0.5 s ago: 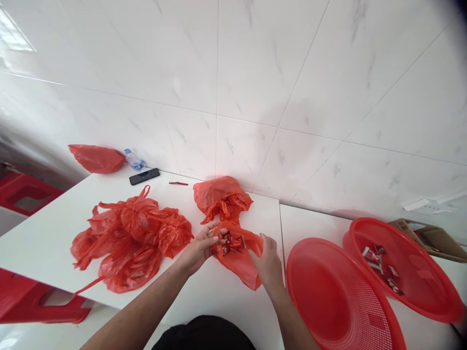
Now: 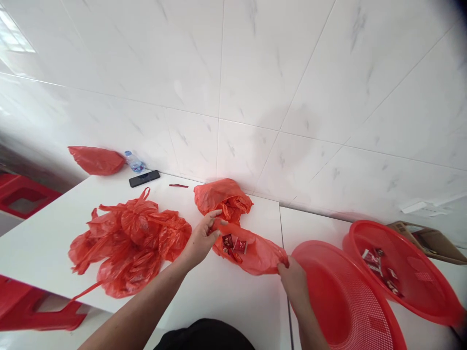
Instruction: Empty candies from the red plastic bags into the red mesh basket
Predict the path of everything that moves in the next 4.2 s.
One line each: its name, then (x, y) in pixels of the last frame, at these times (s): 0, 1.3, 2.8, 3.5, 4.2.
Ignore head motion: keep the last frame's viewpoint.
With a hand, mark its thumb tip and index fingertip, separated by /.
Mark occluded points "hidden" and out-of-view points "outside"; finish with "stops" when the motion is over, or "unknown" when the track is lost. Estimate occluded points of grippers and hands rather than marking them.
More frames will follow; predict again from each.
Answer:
red plastic bag: (248, 251) (242, 280) (233, 279) (159, 245) (143, 242)
left hand: (221, 233)/(221, 212) (239, 269)/(243, 275) (219, 301)/(221, 257) (146, 254)/(157, 229) (187, 238)/(193, 227)
right hand: (282, 265)/(279, 267) (247, 252)/(241, 267) (244, 274)/(244, 273) (237, 256)/(237, 254) (244, 225)/(239, 222)

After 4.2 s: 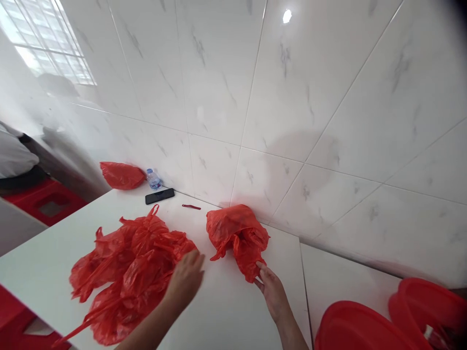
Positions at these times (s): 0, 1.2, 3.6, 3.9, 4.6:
red plastic bag: (248, 255) (241, 295) outside (246, 341) outside
red plastic bag: hidden (263, 286) (292, 281) (286, 273) (301, 254)
left hand: (196, 274)/(204, 260) (240, 278)/(241, 273) (216, 309)/(207, 315) (209, 314)/(202, 311) (264, 329)/(254, 325)

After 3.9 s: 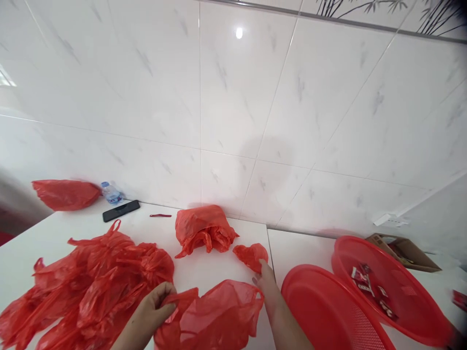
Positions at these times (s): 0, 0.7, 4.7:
red plastic bag: (213, 317) (240, 335) (213, 348)
red plastic bag: (252, 256) (247, 233) (247, 233)
red mesh basket: (390, 289) (390, 289) (280, 293)
left hand: (177, 306)/(170, 305) (222, 298)/(215, 299) (193, 321)/(192, 324)
right hand: (259, 255)/(258, 256) outside/(271, 330) (323, 332)/(322, 328)

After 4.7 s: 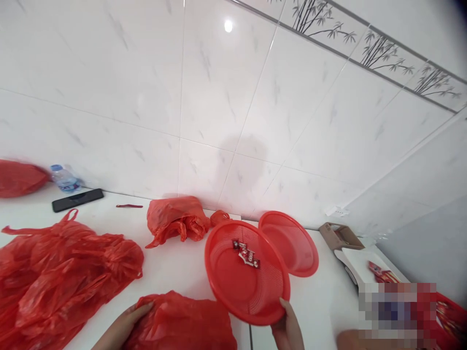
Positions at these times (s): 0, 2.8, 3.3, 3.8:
red plastic bag: (182, 324) (181, 294) stops
red mesh basket: (247, 271) (220, 305) stops
handful of wrapped candies: (247, 254) (256, 299) (257, 293) (258, 289)
left hand: (162, 303)/(162, 306) (178, 282)/(191, 281) (171, 277)/(187, 273) (163, 280)/(174, 275)
right hand: (279, 297)/(278, 296) (202, 285)/(204, 270) unknown

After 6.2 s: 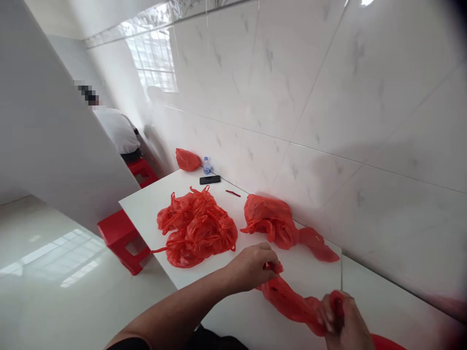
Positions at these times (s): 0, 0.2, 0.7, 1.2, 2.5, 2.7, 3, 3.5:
red plastic bag: (293, 303) (297, 320) (280, 345) (280, 338) (262, 325) (252, 317) (215, 226) (210, 218)
left hand: (273, 277)/(279, 276) (282, 295)/(293, 298) (289, 334)/(289, 326) (278, 316)/(281, 316) (247, 344)/(262, 313) (235, 293)/(239, 297) (204, 227)/(210, 218) (242, 284)/(245, 264)

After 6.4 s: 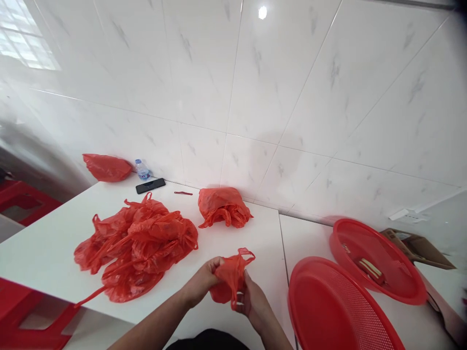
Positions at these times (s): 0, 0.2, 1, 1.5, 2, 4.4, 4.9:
red plastic bag: (231, 277) (235, 266) (244, 283) (233, 285) (242, 264) hidden (202, 302)
red mesh basket: (377, 261) (377, 261) (377, 261) (377, 261) (377, 261) (350, 226) (253, 273)
left hand: (231, 279)/(222, 275) (231, 316)/(231, 297) (225, 282)/(226, 249) (211, 256)/(219, 252) (210, 258)/(209, 262) unknown
right hand: (244, 271)/(233, 280) (243, 269)/(244, 273) (269, 261)/(269, 264) (271, 280)/(265, 273) (277, 271)/(275, 276) (369, 259)/(379, 270) (289, 295)/(286, 301)

